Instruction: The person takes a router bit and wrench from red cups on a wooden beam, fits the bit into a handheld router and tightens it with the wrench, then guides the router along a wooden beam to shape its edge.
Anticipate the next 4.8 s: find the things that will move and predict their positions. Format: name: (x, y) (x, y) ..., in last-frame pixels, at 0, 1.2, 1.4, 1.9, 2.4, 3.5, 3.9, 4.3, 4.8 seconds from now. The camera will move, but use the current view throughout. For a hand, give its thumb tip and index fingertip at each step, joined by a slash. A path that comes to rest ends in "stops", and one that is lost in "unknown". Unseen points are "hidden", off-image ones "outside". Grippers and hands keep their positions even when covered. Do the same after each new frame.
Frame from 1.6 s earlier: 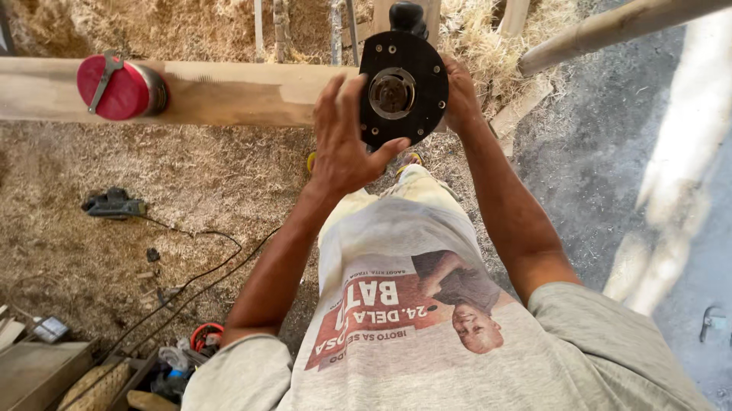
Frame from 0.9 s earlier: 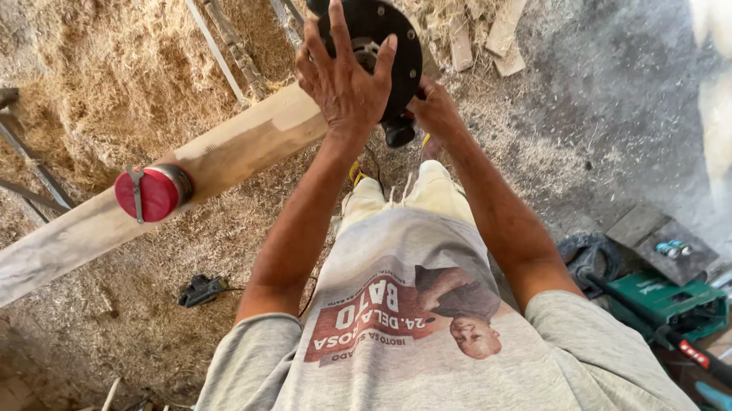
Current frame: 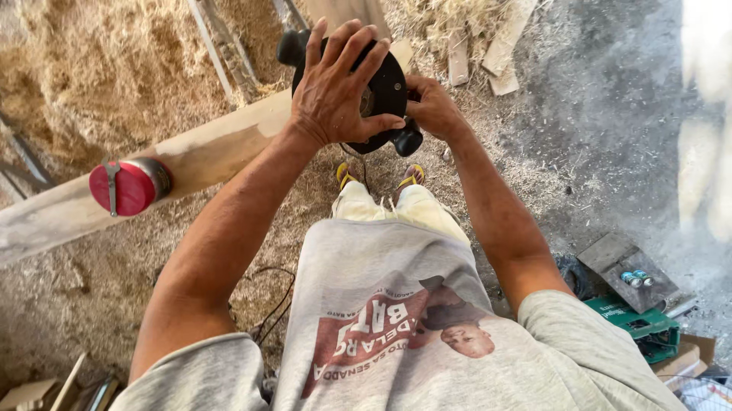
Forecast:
left hand: (407, 127)/(382, 39) (395, 130)/(380, 59) (395, 129)/(380, 57) (397, 130)/(381, 59) (399, 128)/(381, 58) (403, 127)/(385, 56) (403, 127)/(385, 56) (400, 123)/(383, 54) (401, 120)/(382, 47)
right hand: (389, 105)/(386, 95) (401, 119)/(388, 109) (400, 116)/(389, 106) (399, 116)/(391, 108) (393, 115)/(382, 103) (392, 96)/(387, 112) (391, 97)/(385, 110) (395, 95)/(393, 113) (386, 91)/(383, 104)

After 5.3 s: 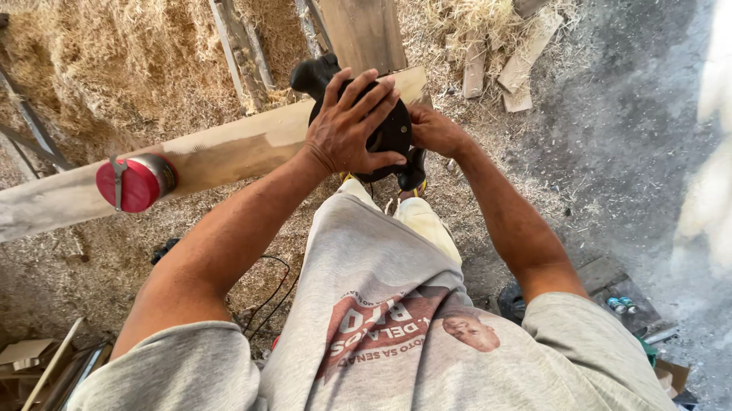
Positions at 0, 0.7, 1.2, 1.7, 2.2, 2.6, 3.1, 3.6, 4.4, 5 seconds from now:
right hand: (393, 127)/(386, 131) (399, 140)/(407, 151) (397, 117)/(391, 126) (402, 112)/(390, 119) (409, 119)/(422, 134) (408, 117)/(420, 131) (407, 120)/(408, 132) (411, 129)/(395, 117) (407, 126)/(402, 130) (398, 146)/(389, 130)

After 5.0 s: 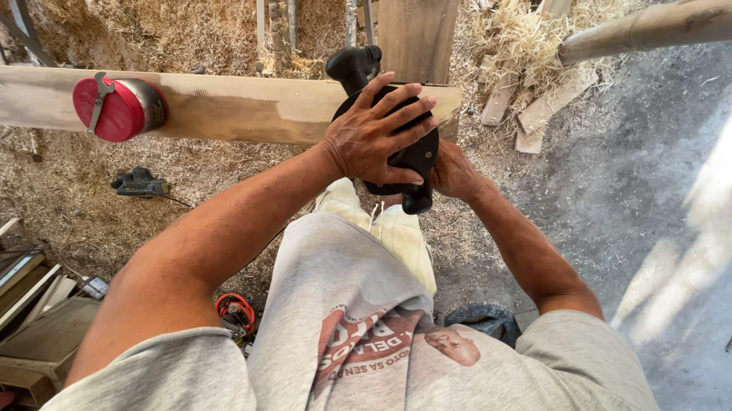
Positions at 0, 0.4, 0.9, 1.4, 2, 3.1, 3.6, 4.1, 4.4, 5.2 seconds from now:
grey and black handheld router: (387, 134) (385, 129) (393, 120) (382, 87) (359, 95) (381, 90) (384, 91) (362, 103) (352, 122) (379, 102)
left hand: (422, 182)/(432, 120) (420, 179)/(431, 117) (427, 160)/(432, 98) (333, 83)/(350, 85) unknown
right hand: (414, 164)/(409, 145) (414, 158)/(408, 143) (438, 152)/(425, 137) (407, 140)/(393, 145) (383, 86)/(373, 82) (429, 74)/(405, 78) (432, 73)/(404, 74) (346, 103)/(363, 82) (342, 88)/(363, 90) (417, 35)/(416, 58)

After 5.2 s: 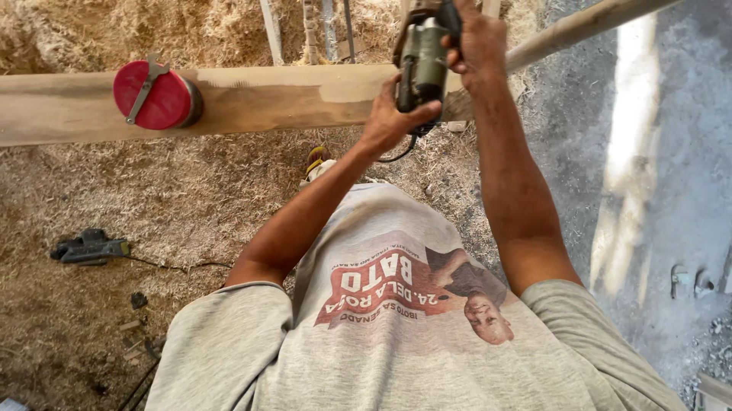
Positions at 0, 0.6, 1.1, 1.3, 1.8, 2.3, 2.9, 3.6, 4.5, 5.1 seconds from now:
grey and black handheld router: (426, 63) (455, 97) (456, 103) (448, 109) (386, 49) (387, 43) (405, 53) (385, 56) (380, 73) (381, 77)
left hand: (435, 109)/(397, 77) (447, 151)/(423, 83) (428, 87)/(410, 63) (421, 89)/(404, 73) (340, 50)/(343, 61) (341, 33)/(340, 45) (362, 36)/(360, 50) (338, 44)/(333, 54) (405, 32)/(402, 52) (420, 41)/(408, 68)
right hand: outside/(452, 24) (539, 66)/(506, 93) (538, 89)/(502, 110) (529, 94)/(496, 116) (451, 17)/(437, 42) (448, 24)/(433, 44) (467, 43)/(448, 70) (446, 38)/(429, 69) (433, 63)/(433, 78) (435, 58)/(436, 76)

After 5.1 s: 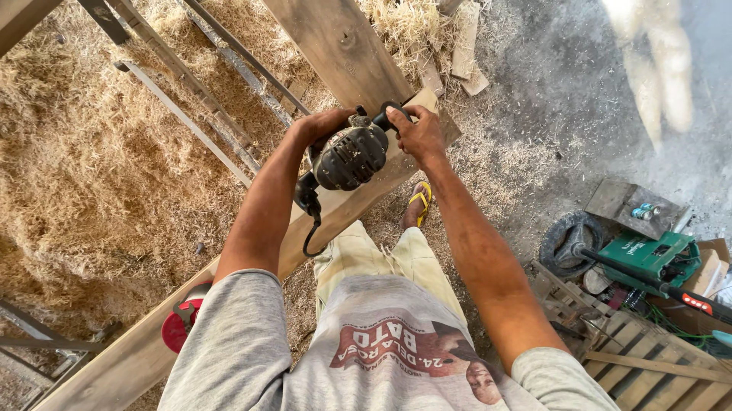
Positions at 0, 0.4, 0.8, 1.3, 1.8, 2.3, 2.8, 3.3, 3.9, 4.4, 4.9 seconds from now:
grey and black handheld router: (350, 158) (349, 158) (350, 158) (349, 158) (348, 152) (359, 152) (354, 153) (341, 149) (339, 151) (317, 148) (326, 157)
left hand: (364, 107)/(368, 129) (366, 105)/(365, 134) (364, 102)/(369, 129) (359, 102)/(364, 126) (345, 86)/(358, 111) (372, 88)/(371, 110) (338, 96)/(349, 120) (305, 123)/(304, 121) (302, 70)/(312, 74) (243, 108)/(261, 111) (256, 121)/(268, 126)
right hand: (388, 111)/(397, 116) (388, 110)/(399, 114) (386, 109)/(397, 111) (384, 101)/(396, 102) (368, 85)/(381, 83) (392, 92)/(400, 92) (379, 79)/(389, 75) (377, 193)/(370, 184) (358, 206)/(372, 187) (360, 149)/(372, 120) (360, 150)/(372, 134)

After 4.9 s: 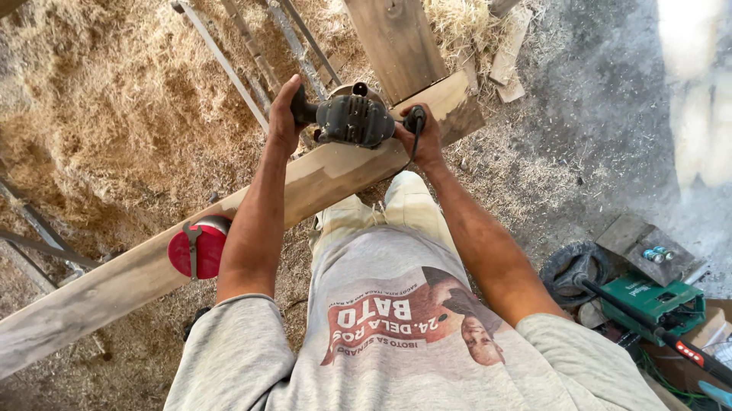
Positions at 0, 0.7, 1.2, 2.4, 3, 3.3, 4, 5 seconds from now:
grey and black handheld router: (353, 119) (420, 147) (495, 137) (499, 85) (502, 81) (500, 83) (500, 82) (528, 100)
left hand: (296, 69)/(305, 78) (374, 93)/(371, 103) (476, 90)/(460, 91) (455, 58)/(446, 68) (453, 56)/(445, 66) (454, 58)/(444, 65) (455, 55)/(443, 64) (492, 60)/(479, 69)
right hand: (387, 119)/(401, 106) (457, 147)/(472, 132) (531, 138)/(546, 127) (527, 55)/(550, 41) (525, 50)/(550, 32) (527, 53)/(547, 38) (525, 50)/(550, 41) (552, 79)/(566, 72)

